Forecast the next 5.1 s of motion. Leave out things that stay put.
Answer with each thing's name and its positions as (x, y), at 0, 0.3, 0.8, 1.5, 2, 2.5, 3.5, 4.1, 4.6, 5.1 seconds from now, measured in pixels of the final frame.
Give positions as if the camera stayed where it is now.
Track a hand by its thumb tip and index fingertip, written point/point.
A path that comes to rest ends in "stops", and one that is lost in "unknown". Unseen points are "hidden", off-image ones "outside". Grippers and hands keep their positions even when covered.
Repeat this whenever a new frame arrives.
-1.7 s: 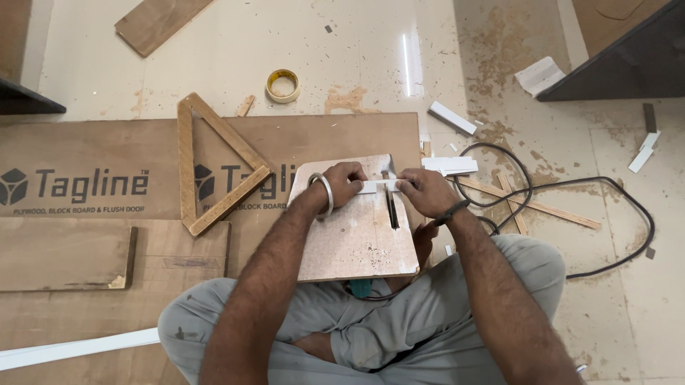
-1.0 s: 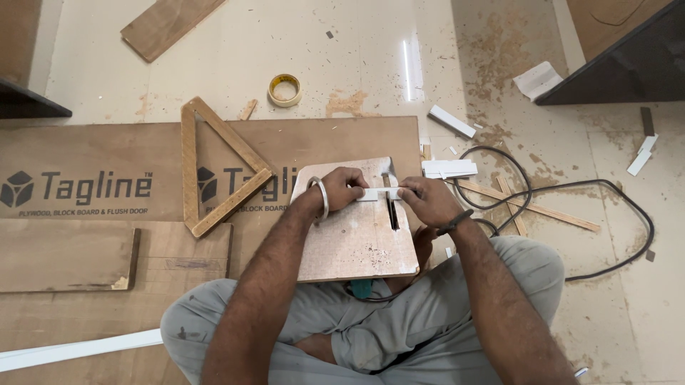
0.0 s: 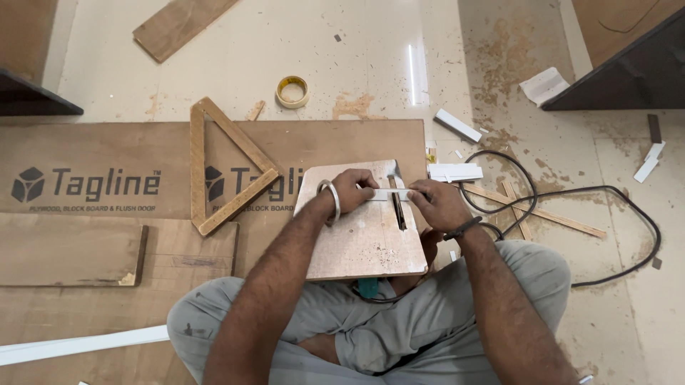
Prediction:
stack of notched white strips: (390, 195) (392, 182) (378, 310) outside outside outside outside outside stops
single notched white strip: hidden hidden hidden hidden hidden hidden (173, 359) (186, 376) outside (242, 369)
left hand: (372, 193)/(374, 192) (374, 181)/(375, 173) (344, 312)/(354, 303) outside outside outside outside outside outside outside
right hand: (410, 193)/(411, 190) (416, 186)/(416, 183) (414, 302)/(404, 285) outside/(306, 375) outside outside (169, 384)/(184, 381) outside outside outside

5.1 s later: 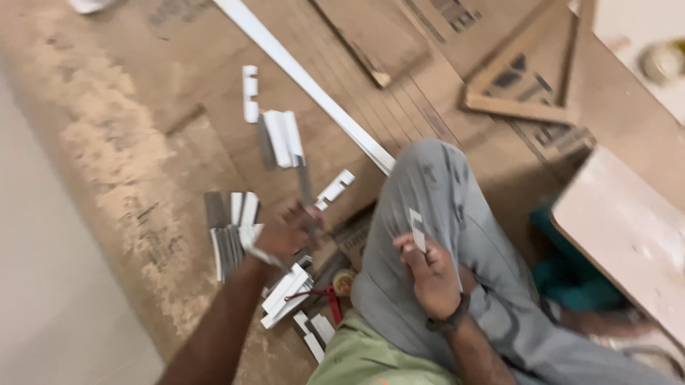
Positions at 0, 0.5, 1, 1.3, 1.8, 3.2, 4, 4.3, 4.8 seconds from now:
single notched white strip: (418, 233) (472, 334) (491, 358) (509, 356) (541, 361) (512, 356) hidden hidden hidden
stack of plain white strips: (306, 198) (443, 369) outside outside outside (507, 346) (520, 359) (514, 356) (497, 360)
left hand: (311, 219)/(315, 213) (432, 384)/(435, 382) outside outside outside (491, 366)/(499, 359) outside outside/(489, 375) (501, 363)/(505, 339)
right hand: (409, 247)/(397, 249) (448, 351)/(449, 319) (466, 372)/(468, 344) (481, 370)/(476, 343) (509, 374)/(502, 340) (515, 363)/(514, 360) (500, 359)/(503, 344) (503, 364)/(499, 340) (472, 376)/(473, 347)

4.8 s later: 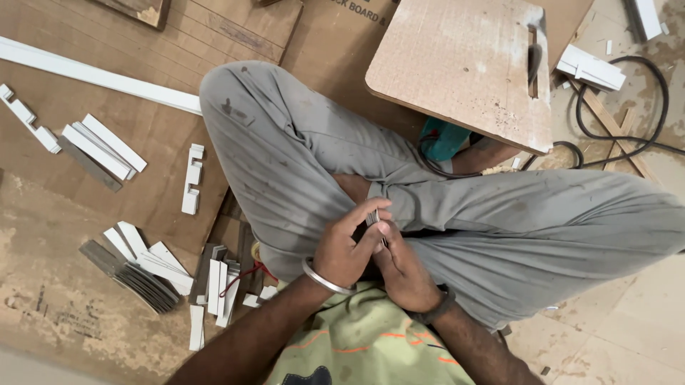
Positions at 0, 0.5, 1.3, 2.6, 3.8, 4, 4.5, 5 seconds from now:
stack of plain white strips: (376, 226) (370, 215) (367, 205) (368, 227) (403, 243) (411, 238) (406, 245) (391, 221)
left hand: (384, 225)/(387, 201) (378, 205)/(378, 187) (379, 198)/(376, 186) (355, 180)/(363, 188) (405, 224)/(403, 218) (402, 228)/(403, 227) (398, 238)/(398, 227) (393, 231)/(406, 233)
right hand: (375, 246)/(371, 220) (379, 241)/(362, 238) (379, 232)/(363, 231) (381, 235)/(366, 235) (410, 260)/(421, 251) (418, 253)/(431, 243) (412, 265)/(423, 260) (391, 243)/(378, 253)

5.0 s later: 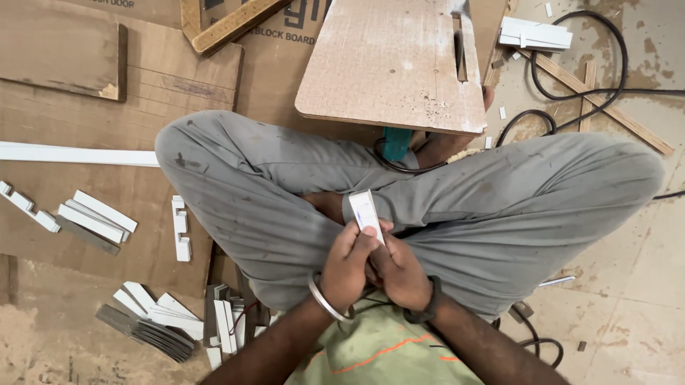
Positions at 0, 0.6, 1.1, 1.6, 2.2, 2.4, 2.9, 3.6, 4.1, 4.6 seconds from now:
stack of plain white strips: (367, 220) (383, 232) (439, 202) (488, 76) outside outside (445, 9) (442, 16) (441, 17) (441, 22)
left hand: (370, 230)/(385, 228) (377, 247)/(365, 243) (405, 219)/(394, 207) (449, 81)/(429, 83) outside outside (429, 9)/outside (414, 9)/(415, 12) (410, 9)/(412, 14) (409, 14)/(410, 21)
right hand: (372, 242)/(365, 254) (397, 221)/(395, 214) (476, 189)/(464, 187) (532, 79)/(531, 64) outside outside (480, 8)/(481, 8) (477, 15)/(481, 19) (476, 13)/(478, 12) (478, 19)/(480, 23)

